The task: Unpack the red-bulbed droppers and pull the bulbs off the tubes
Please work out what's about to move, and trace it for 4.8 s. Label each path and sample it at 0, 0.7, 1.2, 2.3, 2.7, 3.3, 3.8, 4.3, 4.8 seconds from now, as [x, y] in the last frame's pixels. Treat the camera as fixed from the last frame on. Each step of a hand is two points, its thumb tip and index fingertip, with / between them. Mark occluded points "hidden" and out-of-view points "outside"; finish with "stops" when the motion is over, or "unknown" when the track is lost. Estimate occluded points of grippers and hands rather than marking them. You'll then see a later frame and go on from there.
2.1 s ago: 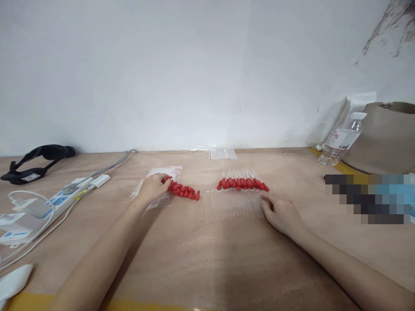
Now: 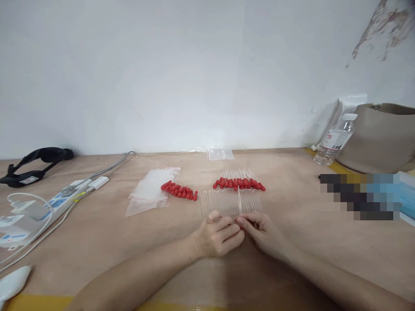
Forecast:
red rubber bulb: [237, 220] [234, 234] [235, 238] [236, 233] [260, 202] [271, 192] [264, 193] stops
clear dropper tube: [239, 202] [229, 235] [229, 238] [226, 233] [206, 207] [202, 201] hidden hidden hidden
left hand: [239, 234]/[242, 234] [224, 235]/[223, 235] [228, 241]/[224, 244] [225, 232]/[220, 237] [204, 207]/[204, 216] [209, 212]/[208, 206] [203, 216]/[207, 209] [204, 216]/[209, 209] [204, 217]/[210, 211]
right hand: [239, 218]/[236, 230] [236, 235]/[241, 245] [237, 237]/[242, 239] [239, 230]/[238, 228] [260, 204]/[256, 202] [268, 194]/[268, 192] [262, 194]/[265, 197] [264, 189]/[265, 188] [258, 177]/[258, 180]

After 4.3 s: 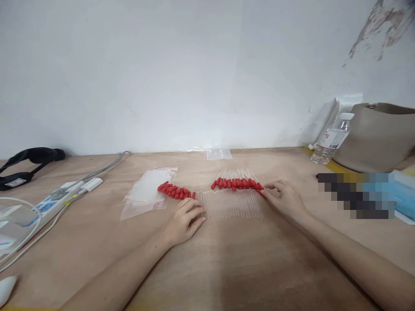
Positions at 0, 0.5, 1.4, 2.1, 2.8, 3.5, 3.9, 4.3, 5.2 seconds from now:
red rubber bulb: [261, 187] [258, 182] [227, 217] [228, 224] [267, 188] [261, 196] stops
clear dropper tube: hidden [250, 175] [214, 217] [217, 223] [198, 196] hidden hidden hidden hidden
red rubber bulb: hidden hidden [260, 187] [260, 187] [260, 187] [260, 187] [259, 185] [237, 190] [224, 224]
clear dropper tube: hidden hidden hidden hidden hidden hidden [252, 177] [223, 185] [215, 222]
left hand: [203, 218]/[207, 211] [203, 219]/[208, 213] [213, 219]/[214, 216] [211, 221]/[211, 221] [196, 205]/[201, 203] [200, 213]/[201, 207] [201, 214]/[197, 213] [199, 210]/[206, 198] [214, 221]/[215, 219]
right hand: [263, 190]/[263, 188] [257, 178]/[257, 180] [229, 223]/[226, 212] [233, 222]/[229, 220] [267, 190]/[269, 189] [262, 186]/[261, 186] [257, 182]/[259, 187] [244, 192]/[242, 191] [224, 222]/[224, 225]

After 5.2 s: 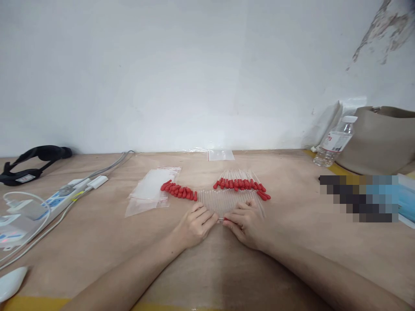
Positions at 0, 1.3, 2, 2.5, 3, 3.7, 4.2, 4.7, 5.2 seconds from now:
red rubber bulb: [226, 222] [273, 183] [269, 188] stops
clear dropper tube: [217, 220] [201, 195] hidden hidden hidden hidden hidden hidden hidden
red rubber bulb: [263, 187] [263, 187] [263, 187] [262, 185] [251, 197] [226, 220] [228, 220] [251, 195] [272, 180]
clear dropper tube: hidden hidden hidden [256, 177] [244, 190] [219, 218] [219, 220] [202, 199] [200, 199]
left hand: [216, 220]/[217, 218] [197, 202]/[204, 195] [203, 209]/[206, 201] [203, 209]/[204, 204] [203, 209]/[204, 205] [215, 221]/[222, 218] [215, 219]/[216, 219] [197, 203]/[201, 201] [198, 202]/[203, 202]
right hand: [226, 220]/[226, 223] [274, 186]/[274, 182] [265, 182]/[266, 184] [256, 181]/[261, 186] unknown

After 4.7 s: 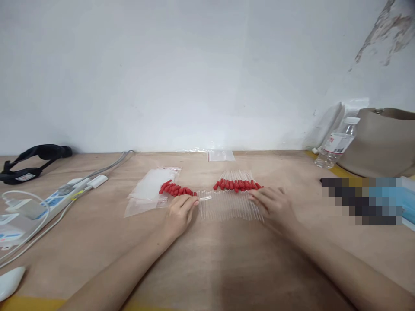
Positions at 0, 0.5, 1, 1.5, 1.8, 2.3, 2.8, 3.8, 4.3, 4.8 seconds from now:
red rubber bulb: [252, 196] [272, 181] [269, 192] stops
red rubber bulb: [259, 186] [259, 186] [259, 186] [259, 186] [259, 186] [261, 183] [267, 175] [226, 220] [251, 183] [267, 180]
clear dropper tube: hidden hidden hidden hidden hidden [255, 175] [260, 170] [217, 219] [202, 197] [198, 198]
left hand: [196, 204]/[200, 201] [198, 203]/[202, 203] [210, 218]/[211, 205] [207, 217]/[211, 207] [207, 216]/[210, 207] [206, 216]/[210, 208] [206, 216]/[211, 206] [216, 220]/[215, 219] [198, 203]/[201, 200] [197, 202]/[201, 198]
right hand: [253, 198]/[249, 195] [272, 180]/[276, 178] [266, 192]/[268, 192] [263, 184]/[267, 186] [255, 185]/[262, 189] [257, 180]/[261, 184] [266, 172]/[266, 176] [226, 220]/[226, 221] [253, 191]/[249, 187] [268, 180]/[268, 180]

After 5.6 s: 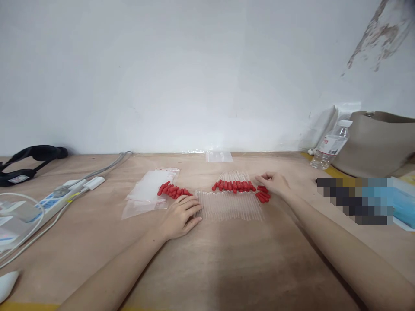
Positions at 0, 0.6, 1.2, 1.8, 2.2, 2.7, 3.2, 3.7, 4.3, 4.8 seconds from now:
red rubber bulb: [253, 187] [251, 184] [229, 213] [227, 222] [228, 222] [267, 173] [263, 186] stops
clear dropper tube: hidden [247, 176] [218, 210] [217, 222] [218, 221] [198, 192] [197, 199] hidden hidden hidden
red rubber bulb: hidden hidden [251, 186] [251, 186] [251, 186] [251, 186] [251, 186] [251, 186] [250, 184] [235, 206]
clear dropper tube: hidden hidden hidden hidden hidden hidden hidden hidden [245, 177] [222, 203]
left hand: [200, 219]/[205, 209] [199, 218]/[205, 209] [210, 218]/[217, 208] [216, 222]/[216, 221] [215, 223]/[215, 223] [192, 201]/[200, 192] [201, 208]/[203, 208] [205, 219]/[206, 205] [203, 216]/[207, 207] [209, 219]/[214, 205]
right hand: [257, 177]/[259, 181] [249, 180]/[254, 184] [230, 214]/[227, 212] [226, 222]/[228, 222] [233, 222]/[228, 218] [267, 176]/[263, 171] [264, 186]/[265, 186] [266, 180]/[267, 183] [246, 177]/[251, 181] [236, 205]/[234, 204]

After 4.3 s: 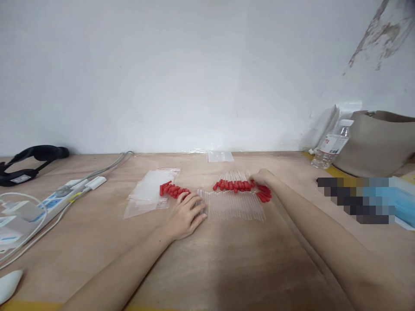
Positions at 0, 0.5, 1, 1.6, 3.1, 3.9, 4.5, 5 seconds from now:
red rubber bulb: [252, 183] [236, 205] [224, 215] [228, 216] [264, 185] hidden hidden [265, 184]
clear dropper tube: [246, 176] [223, 202] [218, 213] [219, 217] [199, 200] hidden hidden hidden
red-bulbed dropper: hidden [248, 184] [248, 184] [248, 184] [248, 184] [248, 183] [246, 185] [224, 212]
left hand: [204, 215]/[208, 206] [210, 218]/[216, 204] [216, 216]/[223, 213] [217, 217]/[217, 218] [212, 221]/[216, 204] [206, 219]/[210, 205] [208, 210]/[213, 196] [213, 214]/[218, 211]
right hand: [247, 177]/[253, 180] [237, 205]/[235, 203] [226, 216]/[227, 217] [231, 217]/[230, 216] [266, 179]/[264, 183] [244, 188]/[245, 184] [249, 186]/[246, 183] [229, 216]/[227, 210]

